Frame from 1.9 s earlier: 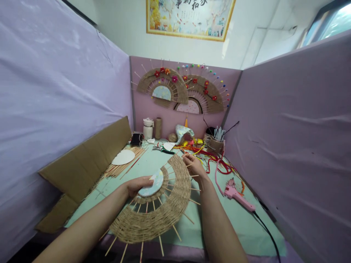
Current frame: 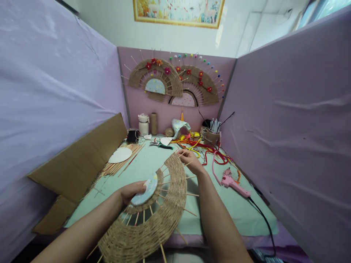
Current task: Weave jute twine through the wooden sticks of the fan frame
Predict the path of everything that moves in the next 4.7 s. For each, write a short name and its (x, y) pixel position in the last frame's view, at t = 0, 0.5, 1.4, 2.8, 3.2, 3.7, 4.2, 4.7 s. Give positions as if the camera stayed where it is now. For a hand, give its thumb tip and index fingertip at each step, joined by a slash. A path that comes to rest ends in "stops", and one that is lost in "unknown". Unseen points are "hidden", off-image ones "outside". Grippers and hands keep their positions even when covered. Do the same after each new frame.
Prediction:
semicircular jute-woven fan frame: (152, 207) (161, 201) (162, 197) (163, 192) (162, 191) (162, 188) (161, 186) (160, 179)
left hand: (145, 189)/(154, 189) (158, 185)/(160, 181) (160, 185)/(161, 178) (156, 178)/(157, 174) (156, 177)/(156, 173) (155, 176)/(156, 172) (154, 173)/(155, 169) (153, 169)/(153, 166)
right hand: (177, 155)/(177, 156) (181, 151)/(179, 152) (183, 148)/(183, 151) (180, 151)/(179, 153) (180, 152)/(178, 154) (181, 151)/(180, 153) (181, 148)/(181, 151) (184, 146)/(182, 150)

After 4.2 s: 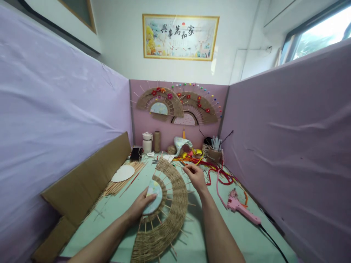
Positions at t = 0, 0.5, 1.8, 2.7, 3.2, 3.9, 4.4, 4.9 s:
semicircular jute-woven fan frame: (163, 209) (163, 201) (157, 176) (156, 176) (154, 176) (151, 173) (151, 173) (154, 173)
left hand: (157, 193)/(158, 189) (156, 189)/(156, 185) (148, 170)/(146, 166) (147, 171)/(146, 166) (144, 170)/(145, 166) (142, 169)/(141, 165) (141, 169)/(141, 166) (151, 183)/(158, 173)
right hand: (183, 167)/(184, 170) (186, 165)/(184, 169) (187, 165)/(187, 166) (190, 164)/(188, 166) (184, 166)/(180, 174) (180, 170)/(176, 169) (175, 172)/(171, 172) (177, 169)/(174, 170)

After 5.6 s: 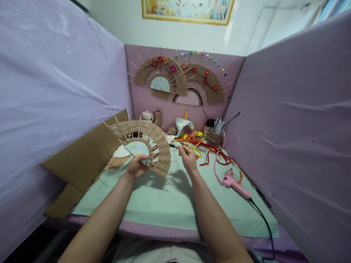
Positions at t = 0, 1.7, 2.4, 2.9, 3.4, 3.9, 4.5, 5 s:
semicircular jute-woven fan frame: (143, 144) (155, 168) (154, 181) stops
ball of jute twine: (172, 131) (172, 131) (172, 131) (172, 131) (170, 127) (167, 122) (169, 150) (173, 151)
left hand: (149, 156)/(156, 146) (154, 174)/(158, 160) (172, 193)/(178, 197) (186, 164)/(184, 161) (187, 169)/(187, 169) (182, 165)/(182, 164) (174, 154)/(166, 143) (170, 155)/(168, 145)

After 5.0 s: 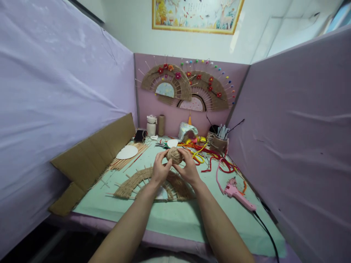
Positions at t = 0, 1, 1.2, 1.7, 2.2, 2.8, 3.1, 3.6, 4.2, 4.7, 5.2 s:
ball of jute twine: (174, 156) (175, 158) (174, 158) (173, 158) (175, 157) (184, 153) (194, 145) (179, 128) (177, 132) (176, 135) (176, 135)
left hand: (171, 159)/(170, 150) (168, 159)/(167, 156) (167, 159)/(167, 156) (166, 159)/(161, 156) (165, 159)/(162, 157) (163, 158)/(160, 155) (169, 158)/(165, 156) (175, 134)/(172, 134) (180, 137)/(181, 131) (152, 181)/(152, 176) (143, 214)/(141, 200)
right hand: (174, 163)/(178, 149) (174, 164)/(176, 150) (174, 164)/(175, 152) (174, 165)/(177, 152) (177, 161)/(180, 151) (190, 152)/(186, 151) (200, 142)/(192, 146) (183, 121)/(176, 124) (173, 135)/(173, 135) (179, 156)/(181, 148) (158, 163)/(160, 164)

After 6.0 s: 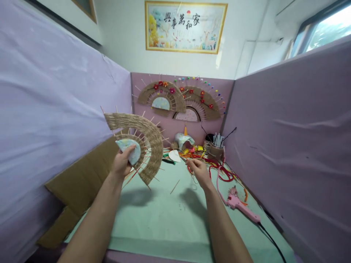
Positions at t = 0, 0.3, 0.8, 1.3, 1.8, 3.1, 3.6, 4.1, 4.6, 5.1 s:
semicircular jute-woven fan frame: (139, 143) (144, 153) (151, 160) (151, 162) (152, 164) (149, 159) (150, 156) (148, 153) (152, 150) (148, 151)
left hand: (136, 145)/(132, 142) (138, 154)/(137, 152) (145, 159)/(146, 157) (145, 160)/(145, 158) (145, 161)/(146, 158) (142, 158)/(144, 156) (156, 167)/(161, 161) (153, 163)/(158, 155) (160, 158)/(164, 152) (156, 158)/(159, 151)
right hand: (188, 160)/(186, 165) (188, 162)/(188, 166) (180, 161)/(179, 158) (179, 166)/(176, 166) (177, 168)/(173, 166) (173, 172)/(169, 171) (179, 168)/(176, 169) (182, 166)/(178, 167) (187, 166)/(184, 167) (186, 168)/(181, 168)

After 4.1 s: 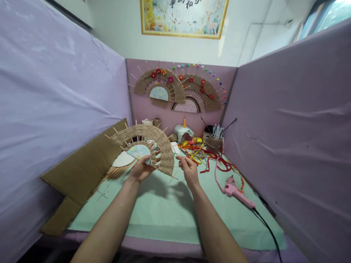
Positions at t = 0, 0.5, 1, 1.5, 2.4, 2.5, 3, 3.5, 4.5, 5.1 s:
semicircular jute-woven fan frame: (146, 145) (150, 142) (146, 142) (143, 143) (145, 142) (146, 142) (152, 146) (153, 147) (154, 152) (154, 154)
left hand: (152, 155)/(156, 147) (159, 150)/(163, 144) (154, 150)/(157, 143) (151, 148)/(153, 141) (155, 151)/(159, 144) (155, 151)/(159, 145) (154, 152)/(159, 146) (154, 154)/(159, 146) (148, 160)/(157, 153) (148, 160)/(158, 154)
right hand: (181, 157)/(177, 159) (186, 157)/(183, 159) (185, 159)/(180, 159) (184, 160)/(177, 158) (178, 163)/(176, 164) (179, 162)/(178, 164) (176, 164)/(178, 168) (181, 162)/(180, 162) (174, 168)/(175, 170) (173, 168)/(172, 170)

